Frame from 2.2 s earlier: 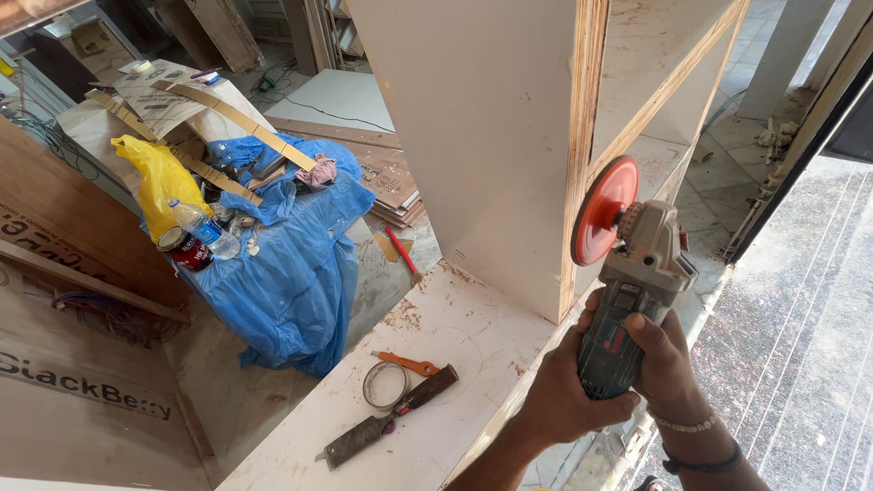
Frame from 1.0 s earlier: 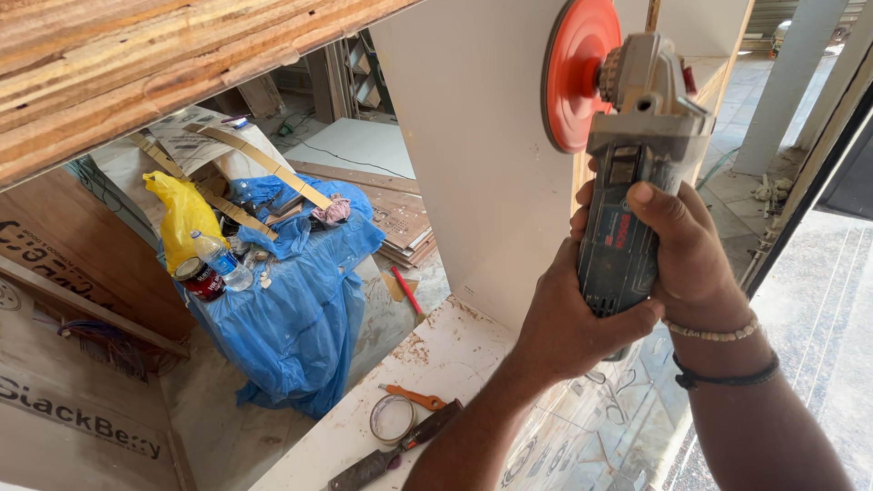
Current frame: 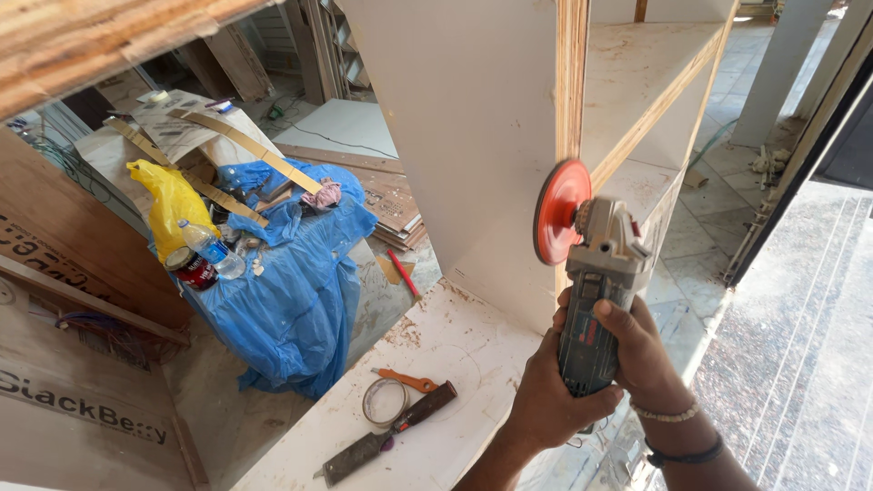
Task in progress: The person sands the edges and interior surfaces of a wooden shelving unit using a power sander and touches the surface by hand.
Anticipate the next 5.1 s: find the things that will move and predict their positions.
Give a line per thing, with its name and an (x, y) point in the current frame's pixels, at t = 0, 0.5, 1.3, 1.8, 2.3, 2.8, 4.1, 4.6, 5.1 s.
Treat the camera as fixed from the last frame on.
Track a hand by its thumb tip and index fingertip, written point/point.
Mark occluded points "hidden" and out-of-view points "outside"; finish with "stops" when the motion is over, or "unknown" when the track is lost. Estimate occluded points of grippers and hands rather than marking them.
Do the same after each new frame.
angle grinder with orange sanding disc: (597, 280) (681, 336) (808, 271) (755, 245) (667, 202) (629, 235) (551, 287) (533, 271) (541, 265)
left hand: (616, 390)/(585, 324) (668, 458)/(622, 387) (530, 131)/(492, 137) (553, 263)/(492, 249) (674, 273)/(634, 262) (714, 299)/(651, 294) (561, 415)/(502, 358) (535, 394)/(483, 343) (538, 394)/(478, 340)
right hand: (603, 304)/(572, 296) (690, 353)/(656, 327) (801, 231)/(763, 221) (744, 214)/(721, 202) (677, 230)/(642, 201) (683, 256)/(614, 255) (586, 323)/(522, 299) (564, 307)/(504, 283) (568, 290)/(514, 270)

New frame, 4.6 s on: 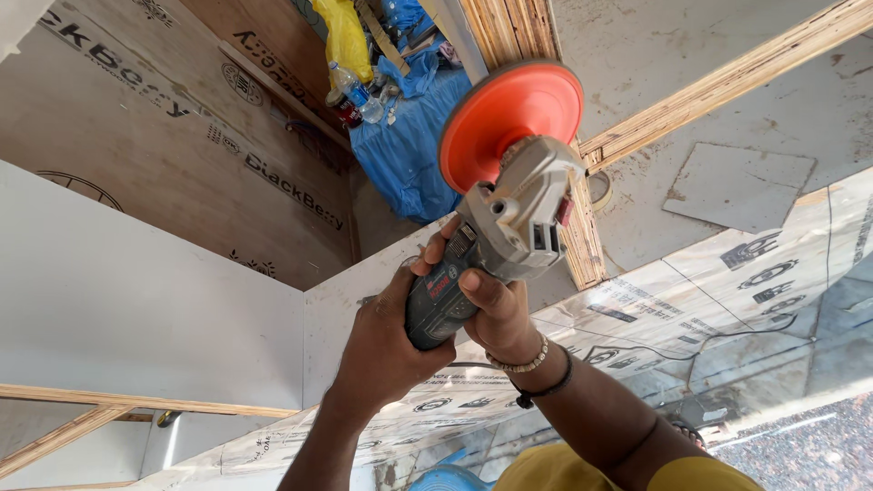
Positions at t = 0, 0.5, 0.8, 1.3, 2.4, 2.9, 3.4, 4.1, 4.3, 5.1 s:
angle grinder with orange sanding disc: (498, 225) (516, 221) (498, 207) (527, 222) (530, 217) (509, 179) (478, 134) (455, 79) (447, 57) (525, 179)
left hand: (451, 336)/(428, 274) (459, 336)/(435, 269) (459, 329)/(433, 266) (447, 330)/(432, 263) (451, 334)/(433, 259) (444, 313)/(425, 239) (432, 302)/(405, 216) (408, 272)/(378, 183) (405, 268)/(373, 184) (413, 336)/(400, 243)
right hand: (471, 280)/(451, 230) (493, 264)/(470, 220) (476, 262)/(455, 210) (500, 255)/(476, 212) (509, 255)/(483, 215) (484, 219)/(458, 176) (456, 182)/(430, 140) (425, 115)/(398, 86) (412, 95)/(390, 69) (491, 227)/(457, 172)

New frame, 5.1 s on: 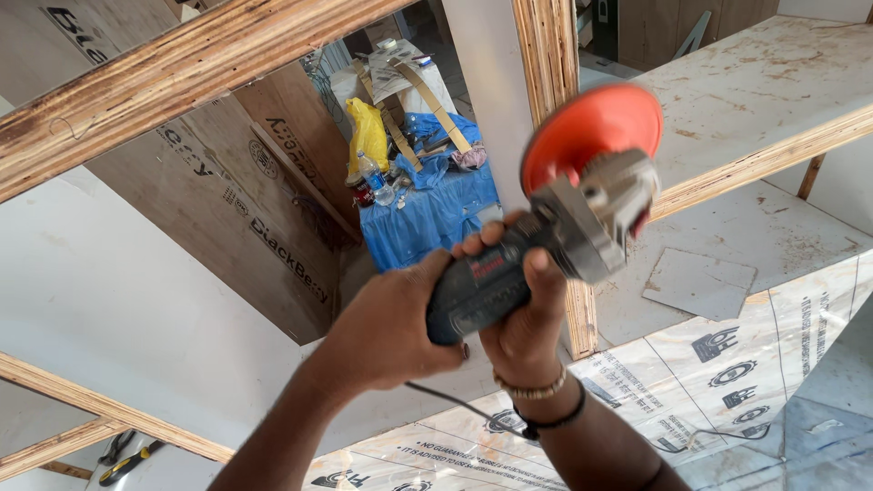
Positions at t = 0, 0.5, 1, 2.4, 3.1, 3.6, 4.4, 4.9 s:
angle grinder with orange sanding disc: (559, 229) (549, 277) (534, 225) (463, 81) (494, 98) (463, 66) (454, 57) (453, 39)
left hand: (456, 349)/(450, 274) (460, 371)/(453, 292) (455, 340)/(441, 278) (415, 260)/(394, 190) (422, 261)/(408, 192) (413, 247)/(393, 177) (408, 240)/(389, 173) (408, 224)/(390, 150)
right hand: (539, 255)/(510, 220) (542, 289)/(515, 266) (526, 240)/(496, 216) (458, 94)/(420, 92) (487, 99)/(452, 93) (461, 67)/(422, 62) (445, 57)/(408, 60) (444, 28)/(399, 36)

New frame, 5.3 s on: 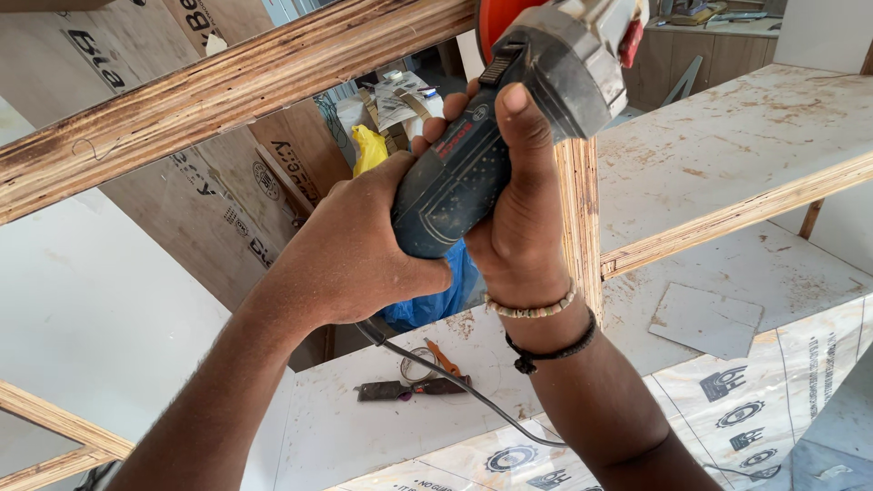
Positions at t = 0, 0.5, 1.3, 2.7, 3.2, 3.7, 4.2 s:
angle grinder with orange sanding disc: (516, 98) (492, 100) (561, 301) (547, 177) (550, 181) (556, 250) (551, 231)
left hand: (441, 272)/(426, 194) (432, 270)/(414, 208) (471, 402)/(464, 328) (478, 327)/(465, 256) (483, 327)/(473, 257) (496, 373)/(480, 303) (492, 358)/(476, 286)
right hand: (517, 96)/(470, 88) (489, 98)/(447, 93) (557, 318)/(528, 292) (536, 195)/(508, 178) (530, 196)/(507, 180) (545, 262)/(524, 239) (536, 242)/(516, 220)

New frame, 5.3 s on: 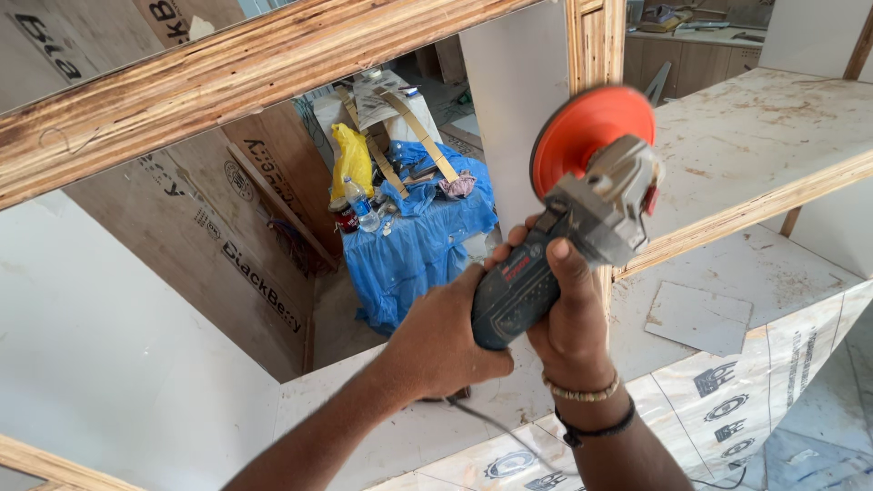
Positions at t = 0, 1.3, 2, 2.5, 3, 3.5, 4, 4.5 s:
angle grinder with orange sanding disc: (573, 229) (576, 177) (583, 217) (707, 321) (811, 370) (832, 398) (839, 422) outside
left hand: (506, 364)/(489, 296) (508, 331)/(485, 262) (516, 352)/(496, 279) (591, 303)/(559, 266) (595, 253)/(552, 246) (593, 394)/(545, 339) (590, 395)/(555, 359) (596, 345)/(546, 302)
right hand: (560, 247)/(533, 223) (565, 189)/(531, 173) (577, 232)/(545, 210) (715, 350)/(674, 316) (843, 390)/(792, 350) outside/(840, 358) outside/(870, 388) outside

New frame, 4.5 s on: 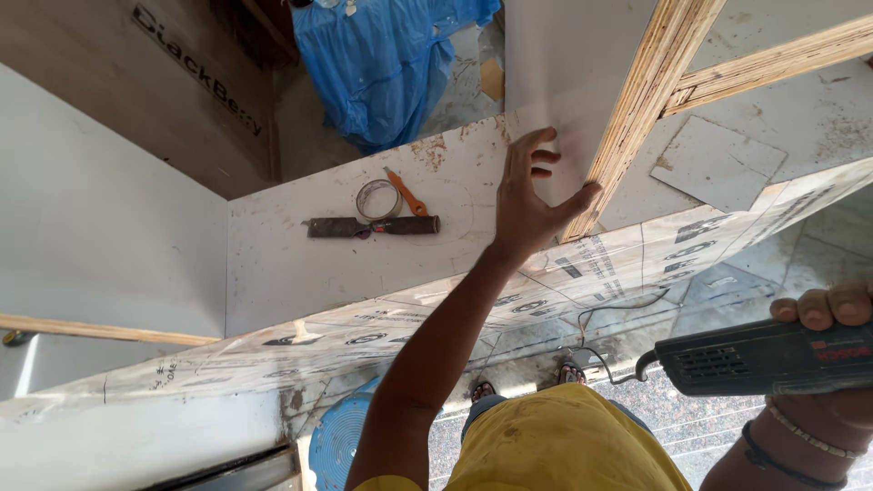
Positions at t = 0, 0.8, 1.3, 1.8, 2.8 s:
angle grinder with orange sanding disc: (798, 357) (718, 373) (868, 427) (840, 346) (717, 149)
left hand: (595, 192)/(547, 133) (619, 441)/(624, 411) (778, 461)/(764, 438) (805, 422)/(768, 372) (728, 164)/(697, 134)
right hand: outside/(860, 329) (745, 388)/(706, 347) outside/(868, 391) (860, 356)/(798, 330) (749, 149)/(724, 129)

